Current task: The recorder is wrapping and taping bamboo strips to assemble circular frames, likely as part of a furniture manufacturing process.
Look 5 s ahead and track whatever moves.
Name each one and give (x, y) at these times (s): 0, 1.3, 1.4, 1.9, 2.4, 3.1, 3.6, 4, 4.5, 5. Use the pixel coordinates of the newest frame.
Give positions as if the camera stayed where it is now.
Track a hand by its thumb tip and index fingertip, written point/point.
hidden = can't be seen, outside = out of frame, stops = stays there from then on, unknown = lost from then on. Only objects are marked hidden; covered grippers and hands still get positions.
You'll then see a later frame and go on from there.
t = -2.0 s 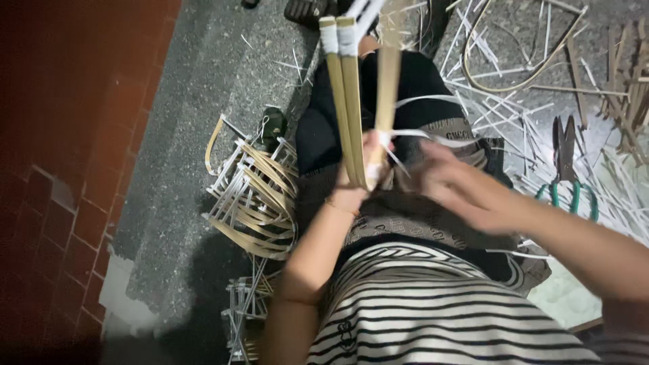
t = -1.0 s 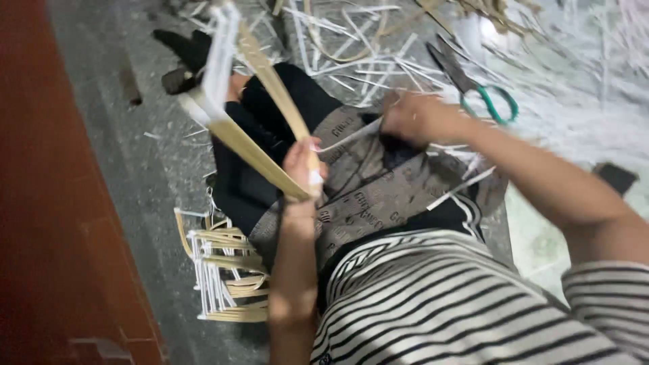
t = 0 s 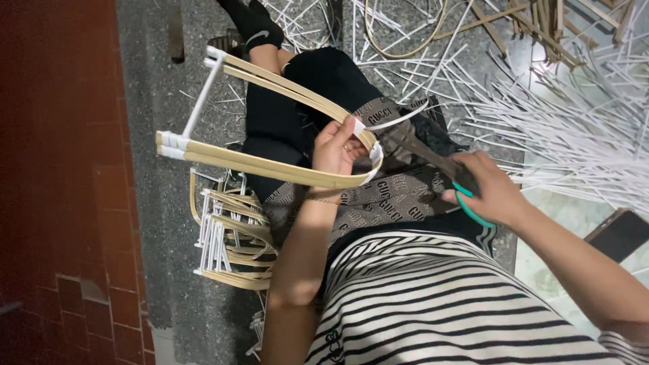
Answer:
taped double bamboo frame: (269, 132) (266, 178) (226, 228) (253, 280) (242, 279) stops
green-handled scissors: (446, 172) (467, 122) (481, 129) (528, 154) (476, 136) stops
U-shaped bamboo frame with white crossbar: (404, 20) (404, 20) (404, 20) (404, 20) (393, 13) (279, 107) (236, 104) (246, 120) (280, 150) (278, 113)
U-shaped bamboo frame with white crossbar: hidden hidden hidden hidden hidden hidden (288, 20) (294, 25) (299, 139) (286, 104)
white binding strip: (411, 114) (332, 114) stops
left hand: (348, 119)/(357, 122) (191, 196)/(191, 191) (148, 250)/(143, 250) (223, 283)/(208, 291) (300, 157)/(288, 146) (258, 130)/(236, 114) (242, 148)/(250, 141) (248, 156)/(259, 149) (278, 189)/(280, 199) (259, 164)/(256, 152)
right hand: (443, 199)/(453, 158) (463, 117)/(475, 93) (498, 125)/(513, 105) (538, 161)/(563, 151) (393, 78)/(397, 68) (340, 172)/(331, 163) (313, 42)/(309, 33) (312, 56)/(312, 51) (356, 187)/(337, 186) (422, 84)/(406, 73)

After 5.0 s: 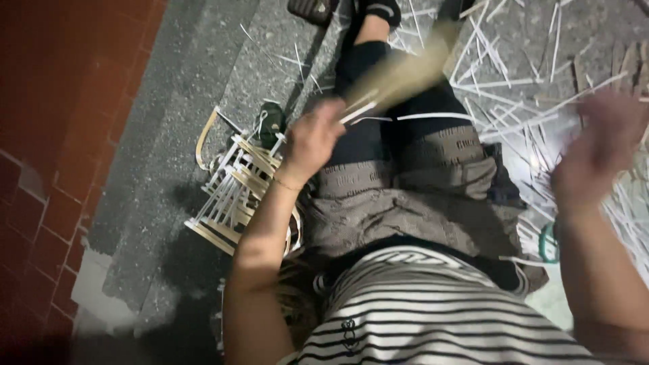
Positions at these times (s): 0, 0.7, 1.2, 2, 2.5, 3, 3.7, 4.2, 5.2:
U-shaped bamboo frame with white crossbar: (396, 79) (387, 109) (385, 100) (383, 106) (383, 102) (384, 99) (379, 104) (379, 91) (378, 115)
U-shaped bamboo frame with white crossbar: (401, 75) (390, 102) (386, 96) (385, 103) (385, 98) (385, 95) (380, 101) (381, 87) (378, 108)
left hand: (334, 121)/(338, 108) (332, 125)/(341, 113) (331, 126)/(340, 113) (331, 117)/(341, 107) (331, 116)/(340, 107) (331, 118)/(343, 109) (329, 118)/(338, 108) (324, 112)/(327, 96) (327, 133)/(330, 125)
right hand: (582, 125)/(583, 106) (438, 119)/(439, 99) (435, 106)/(434, 85) (432, 106)/(430, 98) (429, 107)/(427, 90) (430, 107)/(427, 96) (427, 109)/(425, 99) (428, 116)/(424, 114) (422, 129)/(422, 114)

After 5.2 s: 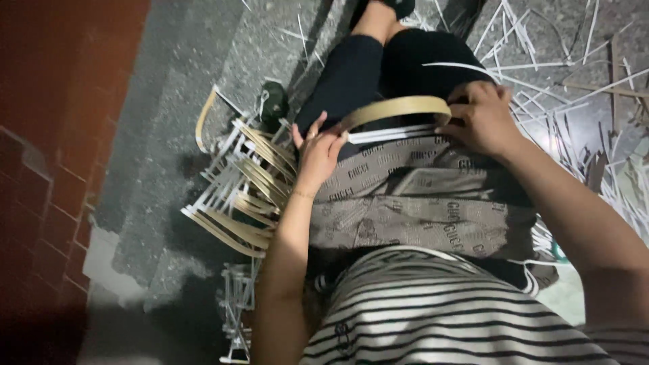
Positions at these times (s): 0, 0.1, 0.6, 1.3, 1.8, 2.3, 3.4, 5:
green-handled scissors: (545, 235) (545, 235) (545, 235) (545, 235) (545, 235) (643, 248) (618, 287) (621, 213)
U-shaped bamboo frame with white crossbar: (396, 116) (396, 111) (413, 119) stops
U-shaped bamboo frame with white crossbar: (396, 108) (395, 104) (413, 112) stops
white binding strip: hidden hidden hidden hidden (590, 127) (521, 220) (421, 187) hidden
left hand: (342, 135)/(346, 127) (345, 136)/(347, 127) (383, 110)/(375, 82) (431, 107)/(423, 70) (596, 196)/(625, 164) (591, 222)/(594, 221) (522, 207)/(529, 206) (306, 83)/(304, 81)
right hand: (440, 135)/(442, 120) (438, 132)/(443, 116) (445, 145)/(449, 119) outside (601, 196)/(609, 182) (621, 248)/(644, 240) (544, 289)/(566, 248) outside

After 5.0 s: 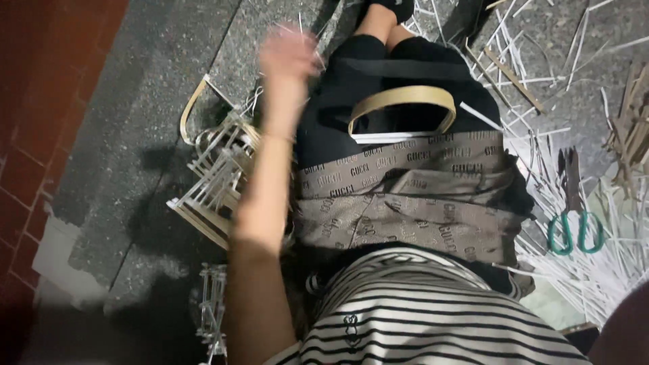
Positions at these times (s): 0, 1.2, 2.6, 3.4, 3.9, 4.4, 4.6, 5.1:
U-shaped bamboo frame with white crossbar: (403, 112) (405, 120) (419, 135) (412, 130) (416, 137) (409, 134) (410, 136) (414, 140)
U-shaped bamboo frame with white crossbar: (403, 105) (405, 114) (419, 129) (412, 125) (416, 132) (409, 128) (410, 130) (414, 134)
white binding strip: hidden (487, 49) (402, 82) (415, 181) (397, 111) (427, 76) (443, 175) (457, 56)
left hand: (296, 58)/(294, 56) (395, 122)/(402, 95) (408, 142)/(412, 119) (401, 134)/(410, 118) (402, 146)/(410, 124) (402, 138)/(405, 123) (406, 139)/(408, 124) (405, 144)/(410, 123)
right hand: (643, 126)/(628, 145) (443, 80)/(437, 78) (407, 115)/(409, 120) (420, 164)/(420, 157) (426, 70)/(426, 78) (426, 159)/(418, 157) (421, 160)/(427, 157) (493, 20)/(488, 34)

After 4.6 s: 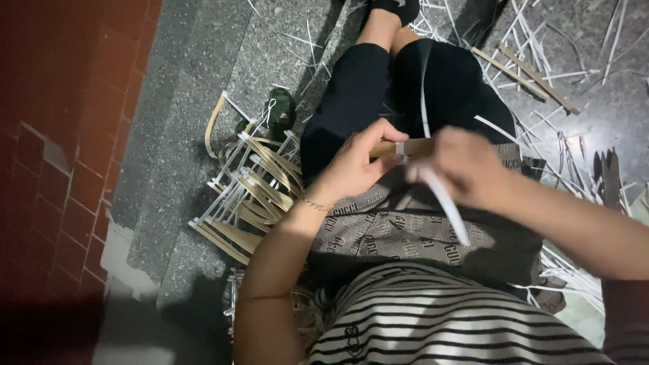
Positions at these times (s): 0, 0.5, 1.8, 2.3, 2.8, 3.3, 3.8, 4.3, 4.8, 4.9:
white binding strip: (438, 193) (458, 59) (452, 98) (466, 178) (446, 60) (452, 204) (297, 112) (349, 82) (500, 177) (515, 147)
left hand: (401, 156)/(402, 141) (400, 161)/(403, 141) (402, 156)/(405, 139) (403, 158)/(407, 143) (401, 156)/(406, 137) (398, 157)/(405, 138) (389, 160)/(393, 140) (388, 150)/(395, 137) (392, 153)/(400, 139) (397, 161)/(402, 140)
right hand: (415, 178)/(421, 174) (492, 18)/(489, 33) (459, 123)/(463, 132) (423, 148)/(421, 142) (478, 36)/(481, 51) (414, 176)/(414, 169) (368, 115)/(373, 115) (406, 171)/(390, 169) (440, 131)/(438, 133) (437, 108)/(435, 117)

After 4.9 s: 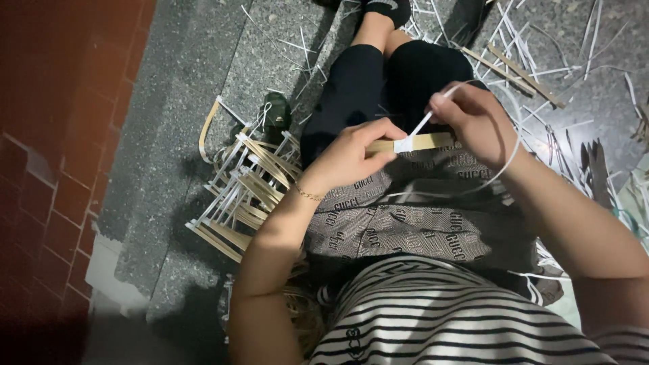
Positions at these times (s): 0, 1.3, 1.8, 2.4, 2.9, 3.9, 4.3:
U-shaped bamboo frame with white crossbar: (408, 146) (420, 143) (409, 155) (403, 160) stops
U-shaped bamboo frame with white crossbar: (408, 140) (421, 137) (409, 149) (403, 155) stops
white binding strip: (512, 142) (511, 54) (477, 149) (521, 118) (535, 158) (486, 54) (480, 58)
left hand: (396, 157)/(400, 136) (414, 154)/(411, 134) (407, 160)/(401, 141) (416, 168)/(394, 150) stops
right hand: (434, 103)/(433, 113) outside outside (411, 134)/(412, 125) (415, 136)/(415, 122) (410, 148)/(407, 138) (412, 139)/(410, 126)

